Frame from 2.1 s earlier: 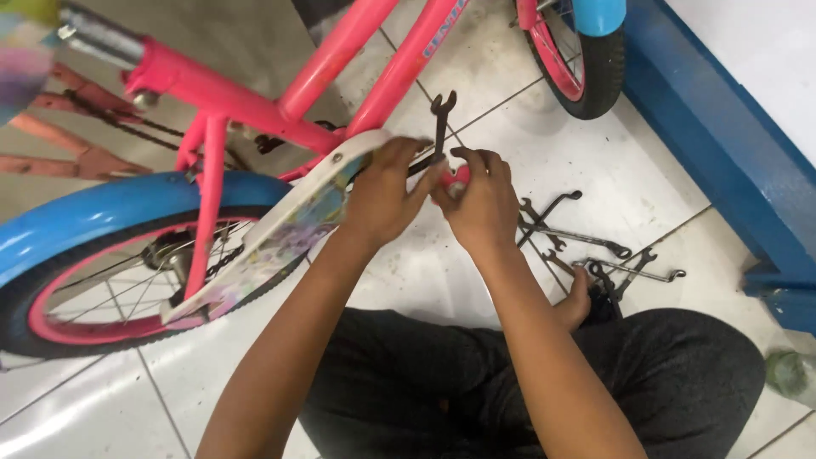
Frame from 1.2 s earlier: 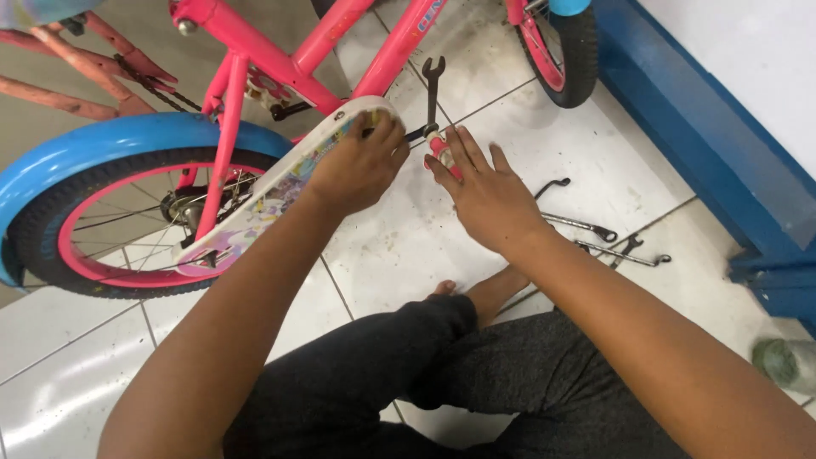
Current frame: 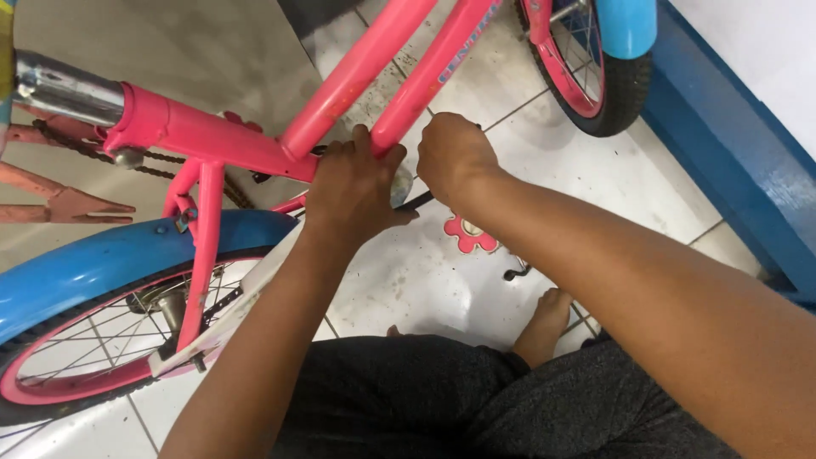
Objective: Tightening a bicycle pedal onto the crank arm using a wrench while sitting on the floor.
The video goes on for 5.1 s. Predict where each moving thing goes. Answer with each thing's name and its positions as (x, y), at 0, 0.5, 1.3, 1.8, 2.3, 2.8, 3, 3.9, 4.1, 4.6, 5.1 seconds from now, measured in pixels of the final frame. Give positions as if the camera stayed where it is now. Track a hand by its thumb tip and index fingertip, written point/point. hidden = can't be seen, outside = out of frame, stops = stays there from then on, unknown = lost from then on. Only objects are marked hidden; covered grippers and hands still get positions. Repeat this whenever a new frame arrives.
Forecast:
dark open-ended wrench: (462, 150) (451, 162) (458, 193) (461, 189) (458, 191) (456, 192) (455, 193) (456, 194) (458, 198) (458, 201) (458, 192)
pink flower-shaped pedal: (473, 228) (473, 228) (473, 228) (473, 228) (473, 228) (473, 228) (473, 228) (473, 228) (473, 228) (473, 228) (450, 237)
left hand: (406, 213)/(383, 160) (398, 213)/(380, 159) (380, 171)/(378, 159) (213, 237)/(174, 238) (186, 188)/(161, 177) (185, 192)/(163, 173) (182, 196)/(162, 178) (179, 191)/(158, 177) (248, 222)/(161, 192) (397, 282)/(392, 266) (468, 224)/(456, 220)
right hand: (455, 161)/(467, 175) (444, 157)/(462, 170) (442, 184)/(470, 195) (444, 181)/(466, 184) (444, 186)/(467, 185) (444, 189)/(465, 190) (443, 189)/(462, 191) (444, 185)/(463, 187) (446, 186)/(467, 194) (444, 184)/(459, 189) (448, 175)/(471, 188)

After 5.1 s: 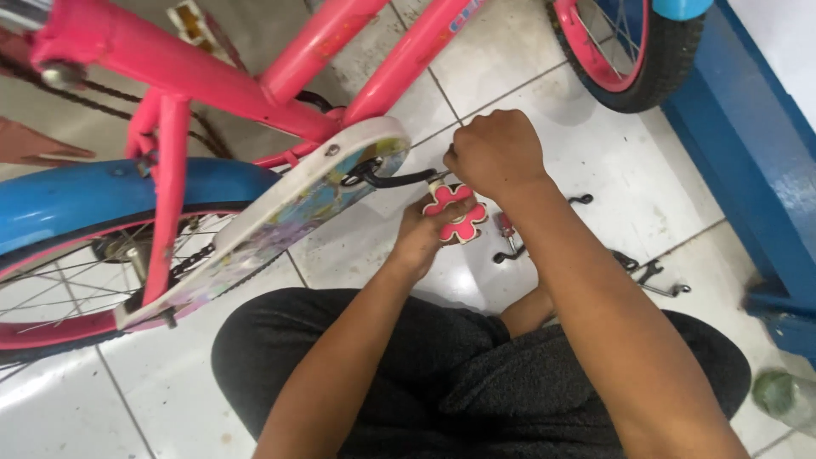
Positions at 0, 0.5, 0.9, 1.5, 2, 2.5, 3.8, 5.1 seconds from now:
dark open-ended wrench: (468, 163) (464, 145) (464, 148) (477, 168) (480, 174) (493, 174) (494, 159) (494, 159)
long silver ring wrench: (593, 250) (593, 250) (593, 250) (593, 250) (593, 250) (593, 250) (593, 250) (542, 240)
left hand: (475, 200)/(461, 195) (472, 208)/(470, 204) (471, 209)/(469, 207) (469, 202)/(457, 204) (469, 204)/(458, 208) (467, 206)/(441, 194) (467, 211)/(418, 204) (461, 205)/(436, 178)
right hand: (458, 145)/(481, 161) (450, 143)/(475, 138) (443, 126)/(463, 136) (454, 148)/(486, 167) (483, 150)/(484, 162) (539, 129)/(514, 119) (484, 188)/(467, 174) (512, 209)/(508, 200)

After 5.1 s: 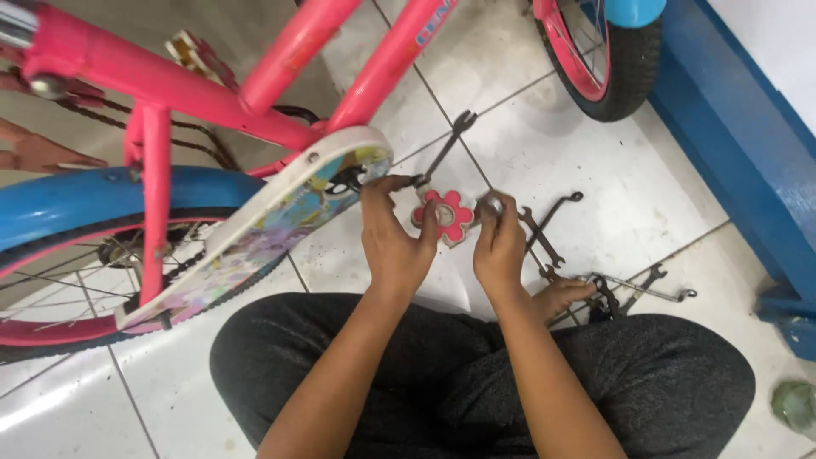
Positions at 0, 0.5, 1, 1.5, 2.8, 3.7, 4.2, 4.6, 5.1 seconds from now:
dark open-ended wrench: (446, 148) (446, 148) (446, 148) (436, 155) (444, 165) (461, 155) (456, 141) (451, 135) (439, 132)
pink flower-shaped pedal: (442, 215) (438, 225) (443, 221) (443, 221) (443, 221) (443, 221) (443, 221) (440, 196) (443, 193)
long silver ring wrench: (513, 231) (520, 211) (479, 193) (489, 193) (482, 199) (530, 221) (533, 231) stops
left hand: (434, 204)/(406, 179) (428, 197)/(415, 171) (439, 189)/(427, 176) (450, 177)/(447, 160) (451, 189)/(416, 176) (487, 143)/(493, 143) (484, 108)/(475, 136) (478, 104)/(463, 129) (464, 98)/(445, 119)
right hand: (488, 205)/(484, 197) (513, 197)/(501, 194) (457, 184)/(464, 178) (460, 179)/(468, 177) (462, 192)/(477, 194) (521, 207)/(521, 203) (443, 181)/(443, 175) (412, 209)/(442, 195) (431, 188)/(433, 190)

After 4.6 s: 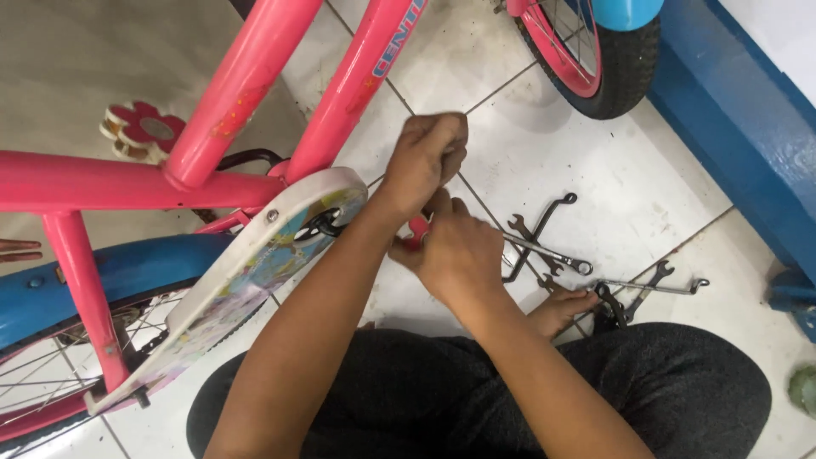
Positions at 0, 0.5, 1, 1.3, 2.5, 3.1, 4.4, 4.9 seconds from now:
dark open-ended wrench: (433, 163) (419, 165) (432, 147) (426, 152) (426, 149) (426, 149) (426, 154) (406, 148)
left hand: (462, 127)/(446, 157) (445, 130)/(424, 155) (450, 94)/(444, 154) (452, 113)/(462, 149) (377, 219)/(378, 207) (366, 208)/(379, 196) (459, 96)/(446, 152) (424, 82)/(411, 145)
right hand: (397, 244)/(429, 223) (415, 222)/(418, 219) (406, 224)/(432, 234) (420, 224)/(425, 242) (420, 188)/(418, 210) (411, 188)/(409, 204) (430, 199)/(442, 200) (424, 199)/(431, 196)

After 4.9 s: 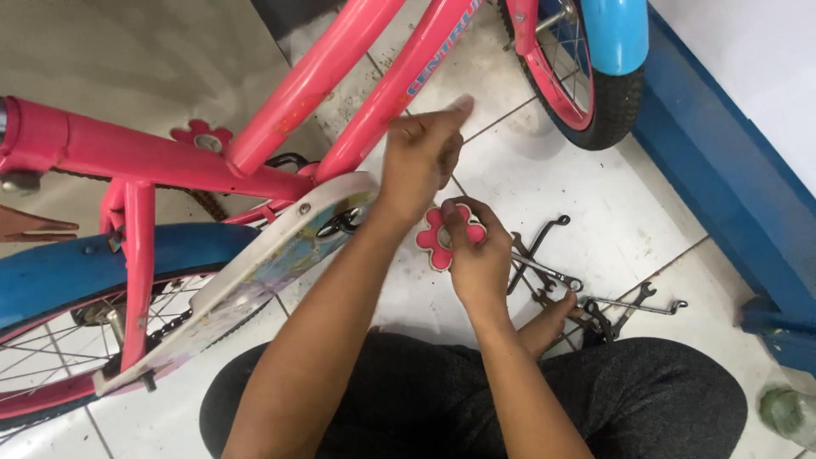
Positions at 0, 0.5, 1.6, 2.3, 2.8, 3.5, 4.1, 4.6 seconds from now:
dark open-ended wrench: (436, 159) (437, 165) (358, 228) (342, 230) (342, 233) (334, 239) (338, 238) (343, 234)
pink flower-shaped pedal: (450, 236) (450, 234) (426, 254) (402, 263) (401, 266) (398, 270) stops
left hand: (466, 103)/(449, 156) (466, 121)/(455, 160) (315, 229)/(289, 254) (340, 243)/(327, 255) (342, 244)/(327, 258) (336, 244)/(324, 259) (326, 247)/(322, 263) (343, 238)/(335, 259)
right hand: (448, 206)/(452, 205) (443, 206)/(450, 201) (415, 226)/(423, 214) (370, 246)/(394, 223) (356, 250)/(388, 231) (322, 202)/(389, 179) (352, 190)/(366, 180) (353, 218)/(368, 184)

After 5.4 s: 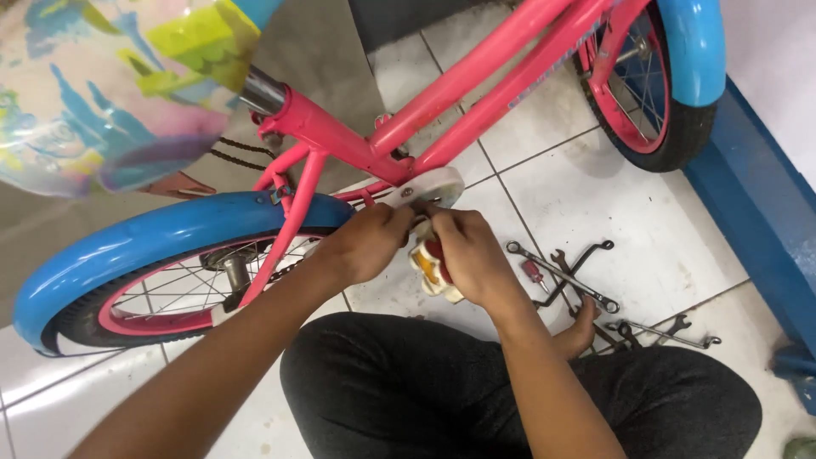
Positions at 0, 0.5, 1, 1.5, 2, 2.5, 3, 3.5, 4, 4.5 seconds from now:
dark open-ended wrench: (393, 232) (369, 257) hidden hidden hidden hidden hidden hidden hidden hidden
pink flower-shaped pedal: (436, 263) (421, 271) (409, 280) (406, 283) (414, 282) (414, 281) (411, 282) (409, 277) (394, 279) (401, 279)
left hand: (408, 206)/(405, 249) (387, 238)/(380, 263) (374, 248)/(383, 278) (365, 240)/(385, 285) (373, 240)/(377, 284) (376, 238)/(380, 282) (382, 239)/(380, 278) (371, 233)/(385, 279) (369, 235)/(387, 276) (379, 240)/(375, 252)
right hand: (439, 220)/(414, 237) (426, 240)/(410, 217) (411, 241)/(409, 239) (408, 243)/(405, 243) (409, 244)/(408, 244) (406, 238)/(406, 240) (404, 243)/(402, 243) (408, 237)/(404, 241) (395, 252)/(394, 248) (428, 277)/(423, 247)

